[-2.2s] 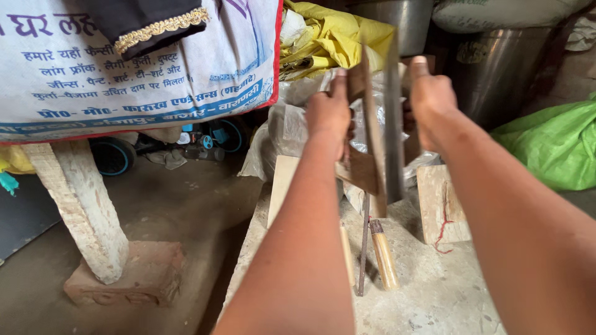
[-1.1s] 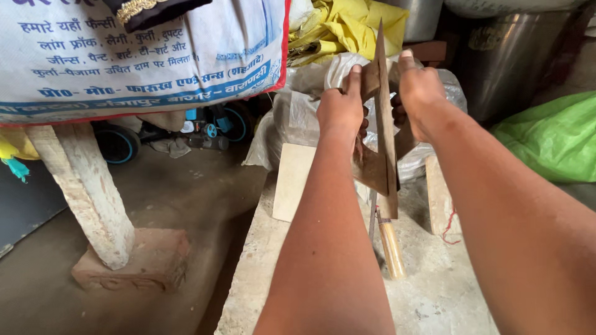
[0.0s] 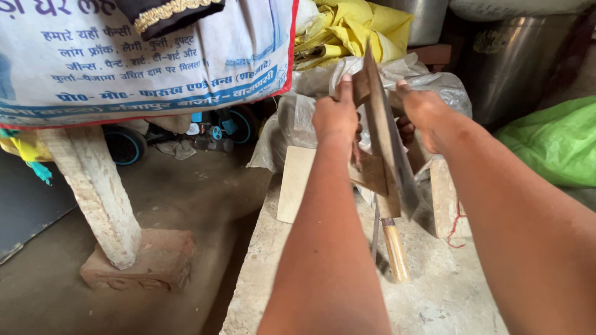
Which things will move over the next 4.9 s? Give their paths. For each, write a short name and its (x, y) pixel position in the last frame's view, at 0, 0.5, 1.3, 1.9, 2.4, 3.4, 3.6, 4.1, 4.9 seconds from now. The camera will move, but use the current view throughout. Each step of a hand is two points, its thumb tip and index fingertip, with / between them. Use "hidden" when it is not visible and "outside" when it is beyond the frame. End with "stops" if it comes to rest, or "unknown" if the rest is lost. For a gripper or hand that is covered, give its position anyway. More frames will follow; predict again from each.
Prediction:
wooden plastering float: (376, 135) (320, 126) (322, 133) (377, 138) (308, 123) (419, 87) (419, 75) (418, 81) (427, 69)
steel finishing trowel with wooden handle: (397, 138) (467, 129) (438, 137) (390, 135) (455, 130) (439, 103) (435, 92) (439, 87) (448, 141)
left hand: (349, 74)/(342, 105) (283, 70)/(276, 96) (288, 76)/(294, 104) (346, 83)/(356, 111) (279, 80)/(293, 108) (413, 6)/(398, 51) outside/(391, 35) outside/(381, 36) outside/(400, 26)
right hand: (400, 80)/(400, 107) (488, 67)/(483, 92) (452, 69)/(449, 98) (398, 78)/(405, 97) (478, 67)/(479, 97) (456, 14)/(427, 50) (458, 22)/(430, 50) (469, 17)/(441, 41) (466, 46)/(443, 71)

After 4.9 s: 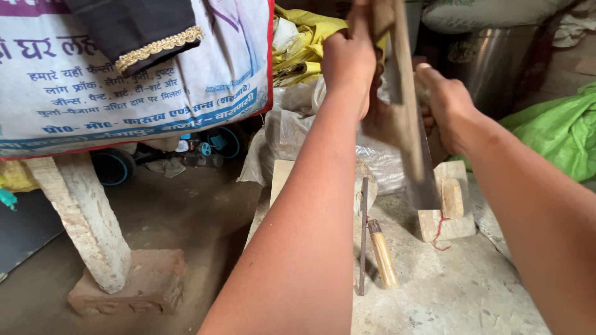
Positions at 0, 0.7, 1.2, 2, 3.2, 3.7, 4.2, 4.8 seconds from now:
wooden plastering float: (399, 84) (394, 104) (361, 101) (327, 131) (341, 128) (344, 107) (334, 105) (302, 163)
steel finishing trowel with wooden handle: (425, 149) (424, 113) (469, 95) (427, 146) (420, 103) (479, 86) (488, 89) (470, 115)
left hand: (359, 4)/(371, 46) (391, 30)/(370, 64) (316, 44)/(338, 85) (308, 66)/(313, 98) (320, 74)/(318, 94) (286, 51)/(311, 74) (283, 69)/(307, 86) (235, 170)/(265, 155)
right hand: (432, 62)/(414, 84) (456, 63)/(443, 79) (522, 76)/(492, 83) (426, 91)/(426, 119) (439, 82)/(435, 94) (542, 55)/(501, 48) (568, 56)/(529, 68) (535, 87)/(500, 95)

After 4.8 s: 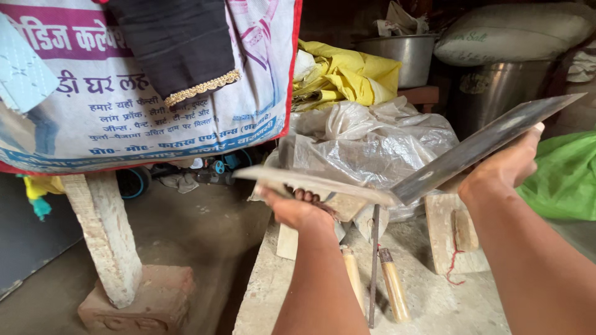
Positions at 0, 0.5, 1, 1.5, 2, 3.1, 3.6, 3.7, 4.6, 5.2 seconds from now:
wooden plastering float: (317, 186) (306, 182) (305, 179) (308, 178) (314, 176) (345, 220) (334, 212) (335, 208) (347, 204) (350, 203)
steel finishing trowel with wooden handle: (484, 147) (479, 145) (478, 139) (476, 140) (472, 138) (428, 220) (424, 211) (419, 209) (387, 200) (387, 200)
left hand: (252, 190)/(280, 176) (242, 187)/(263, 177) (241, 179)/(269, 167) (244, 176)/(274, 168) (254, 168)/(278, 161) (352, 207)/(341, 194) (343, 195)/(335, 183) (343, 192)/(336, 181) (354, 191)/(342, 175) (356, 189)/(347, 174)
right hand: (550, 125)/(514, 129) (540, 130)/(500, 122) (540, 121)/(494, 115) (542, 120)/(493, 119) (531, 117)/(486, 122) (407, 184)/(420, 193) (416, 179)/(421, 180) (412, 179)/(418, 179) (380, 177)/(394, 164) (386, 182)/(398, 164)

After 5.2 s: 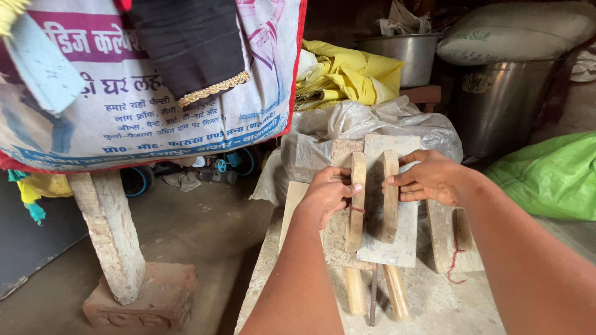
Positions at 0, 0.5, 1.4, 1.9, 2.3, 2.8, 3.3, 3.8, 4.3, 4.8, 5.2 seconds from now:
wooden plastering float: (353, 203) (335, 187) (331, 207) (332, 224) (345, 245) (370, 261) (369, 261) (357, 252) (348, 246) (365, 234) (367, 233)
steel finishing trowel with wooden handle: (390, 200) (412, 196) (417, 207) (436, 233) (401, 258) (405, 282) (405, 277) (418, 253) (410, 232) (408, 232) (402, 234)
left hand: (359, 189)/(350, 174) (337, 172)/(329, 160) (332, 195)/(327, 182) (321, 218)/(322, 196) (325, 242)/(337, 215) (348, 252)/(352, 242) (348, 257)/(346, 239) (348, 227)/(340, 219) (358, 208)/(347, 204) (372, 209)/(354, 185) (374, 208)/(354, 186)
right hand: (389, 183)/(401, 165) (409, 181)/(419, 163) (421, 194)/(429, 175) (446, 213)/(424, 201) (415, 232)/(402, 219) (428, 272)/(412, 261) (417, 260)/(408, 247) (408, 227)/(410, 223) (405, 203)/(419, 201) (397, 188)/(412, 199) (392, 189)/(410, 199)

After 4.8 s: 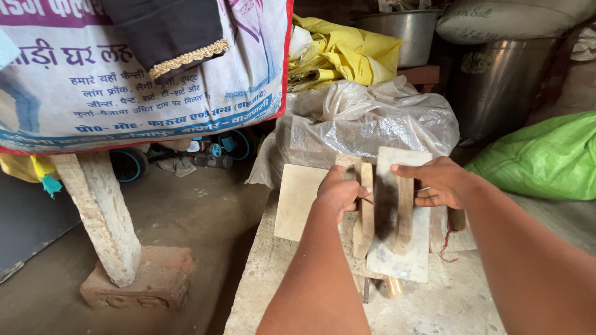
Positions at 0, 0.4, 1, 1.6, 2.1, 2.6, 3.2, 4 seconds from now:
wooden plastering float: (360, 216) (362, 214) (363, 216) (348, 203) (342, 192) (346, 193) (364, 193) (367, 197)
steel finishing trowel with wooden handle: (402, 213) (397, 215) (401, 219) (408, 210) (418, 203) (410, 203) (393, 199) (389, 197)
left hand: (367, 191)/(350, 168) (369, 190)/(350, 168) (371, 188)/(365, 174) (360, 184)/(349, 173) (328, 163)/(330, 169) (339, 164)/(342, 166) (355, 169)/(359, 171) (357, 167)/(362, 166)
right hand: (393, 170)/(407, 181) (387, 170)/(406, 180) (390, 172)/(416, 180) (406, 173)/(418, 177) (430, 168)/(430, 168) (421, 168)/(419, 173) (403, 172)/(396, 168) (405, 164)/(398, 161)

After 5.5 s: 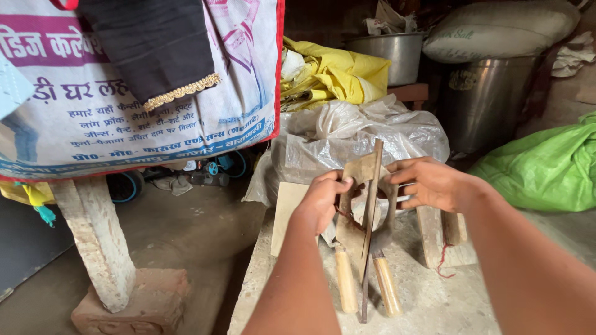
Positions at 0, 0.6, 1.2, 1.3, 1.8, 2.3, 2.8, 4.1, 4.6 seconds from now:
wooden plastering float: (364, 207) (345, 198) (363, 200) (359, 203) (326, 187) (362, 199) (323, 189) (353, 202) (321, 194)
steel finishing trowel with wooden handle: (382, 208) (389, 205) (379, 204) (376, 205) (404, 204) (378, 204) (411, 203) (377, 206) (401, 201)
left hand: (351, 180)/(357, 178) (330, 175)/(335, 174) (348, 174)/(354, 172) (346, 176)/(351, 172) (312, 166)/(318, 161) (348, 171)/(355, 169) (308, 163)/(315, 157) (340, 169)/(347, 166) (305, 166)/(311, 164)
right hand: (392, 178)/(388, 171) (402, 173)/(399, 167) (388, 178)/(380, 167) (387, 177)/(379, 166) (415, 169)/(414, 165) (389, 178)/(379, 167) (424, 167)/(424, 162) (391, 175)/(390, 167) (410, 170)/(411, 162)

